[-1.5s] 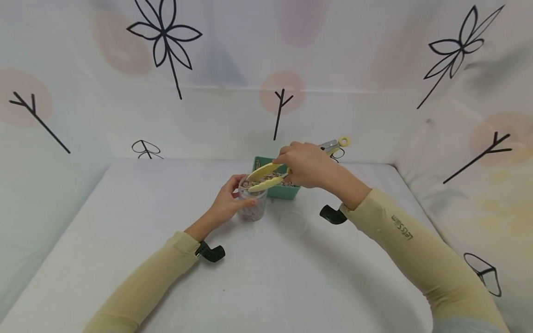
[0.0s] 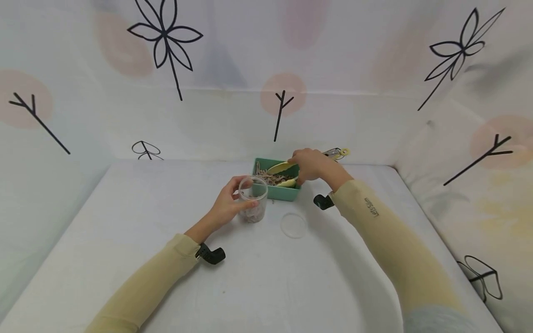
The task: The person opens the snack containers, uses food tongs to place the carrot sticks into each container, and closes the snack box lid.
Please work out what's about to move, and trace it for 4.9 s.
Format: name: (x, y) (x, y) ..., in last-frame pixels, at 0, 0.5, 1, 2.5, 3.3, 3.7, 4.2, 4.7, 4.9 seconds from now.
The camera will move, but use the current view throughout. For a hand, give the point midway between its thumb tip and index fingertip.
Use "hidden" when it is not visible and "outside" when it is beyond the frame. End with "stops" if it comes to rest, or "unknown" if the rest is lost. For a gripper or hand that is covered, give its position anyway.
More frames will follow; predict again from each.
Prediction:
yellow food tongs: (306, 166) (303, 166) (310, 162) (302, 157) (295, 175) (297, 173) (312, 167) (303, 166) (302, 169)
bunch of small pale sticks: hidden hidden (271, 175) (258, 163) (251, 182) hidden hidden hidden hidden
right hand: (299, 173) (298, 174) (306, 169) (296, 159) (289, 180) (293, 176) (305, 169) (296, 173) (296, 174)

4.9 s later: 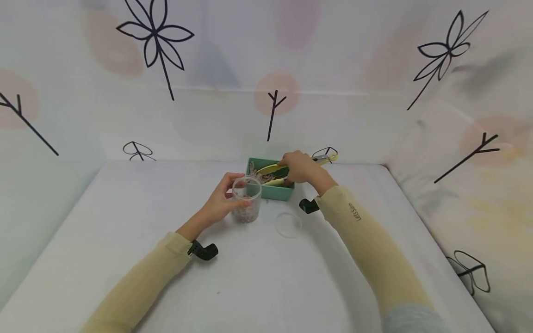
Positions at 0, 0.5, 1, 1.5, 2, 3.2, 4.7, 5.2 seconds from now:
yellow food tongs: (295, 168) (297, 169) (308, 163) (312, 164) (297, 160) (294, 164) (303, 164) (307, 161)
bunch of small pale sticks: hidden (258, 177) (263, 169) (266, 170) (248, 171) (244, 180) hidden hidden
right hand: (289, 173) (292, 174) (305, 165) (307, 166) (293, 163) (290, 171) (298, 172) (301, 165)

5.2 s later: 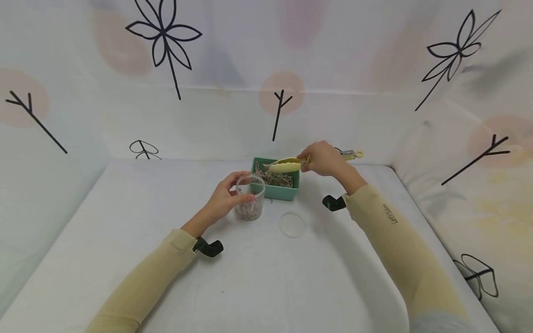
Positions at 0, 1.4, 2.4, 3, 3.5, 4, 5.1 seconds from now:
yellow food tongs: (313, 161) (301, 162) (295, 170) (316, 169) (309, 167) (302, 170) (311, 165)
bunch of small pale sticks: (267, 168) (250, 169) hidden hidden hidden hidden hidden
right hand: (307, 165) (297, 166) (290, 177) (308, 172) (303, 176) (295, 174) (304, 169)

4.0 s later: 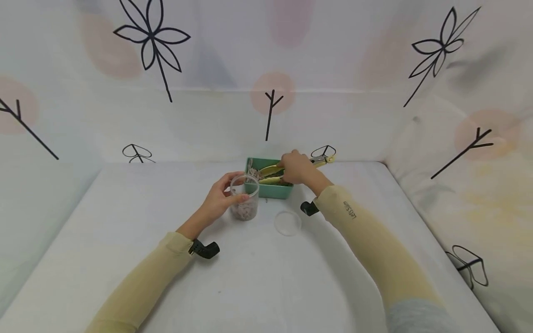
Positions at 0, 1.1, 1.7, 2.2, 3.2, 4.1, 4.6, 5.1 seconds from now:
yellow food tongs: (295, 168) (303, 164) (304, 159) (293, 160) (293, 162) (299, 168) (293, 168) (292, 169)
bunch of small pale sticks: hidden (260, 168) (260, 161) (244, 172) hidden hidden hidden hidden
right hand: (288, 172) (297, 168) (297, 162) (286, 168) (284, 170) (292, 172) (286, 173) (284, 173)

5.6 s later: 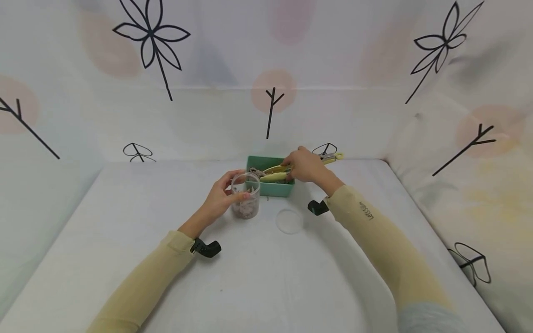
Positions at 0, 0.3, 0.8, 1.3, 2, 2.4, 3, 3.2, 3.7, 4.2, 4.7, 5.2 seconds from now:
yellow food tongs: (298, 166) (303, 161) (304, 165) (309, 157) (290, 160) (283, 157) (291, 156) (297, 156) (297, 166) (292, 168) stops
bunch of small pale sticks: (260, 175) (262, 165) (264, 169) (266, 162) (244, 176) (240, 182) hidden hidden hidden hidden hidden hidden
right hand: (291, 173) (297, 165) (299, 169) (302, 161) (280, 169) (273, 171) (284, 164) (291, 160) (288, 170) stops

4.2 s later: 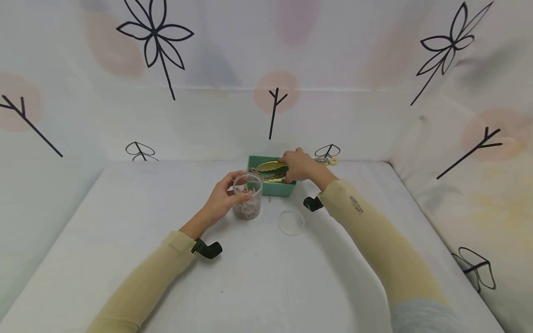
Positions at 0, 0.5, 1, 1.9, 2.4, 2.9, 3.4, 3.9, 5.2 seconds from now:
yellow food tongs: (295, 168) (297, 167) (294, 167) (296, 167) (303, 161) (311, 162) (312, 149) (295, 155) (310, 155)
bunch of small pale sticks: hidden hidden hidden (259, 171) (262, 164) (270, 167) (264, 158) (247, 175) hidden
right hand: (289, 171) (290, 172) (287, 170) (289, 171) (298, 165) (305, 166) (305, 155) (286, 165) (302, 161)

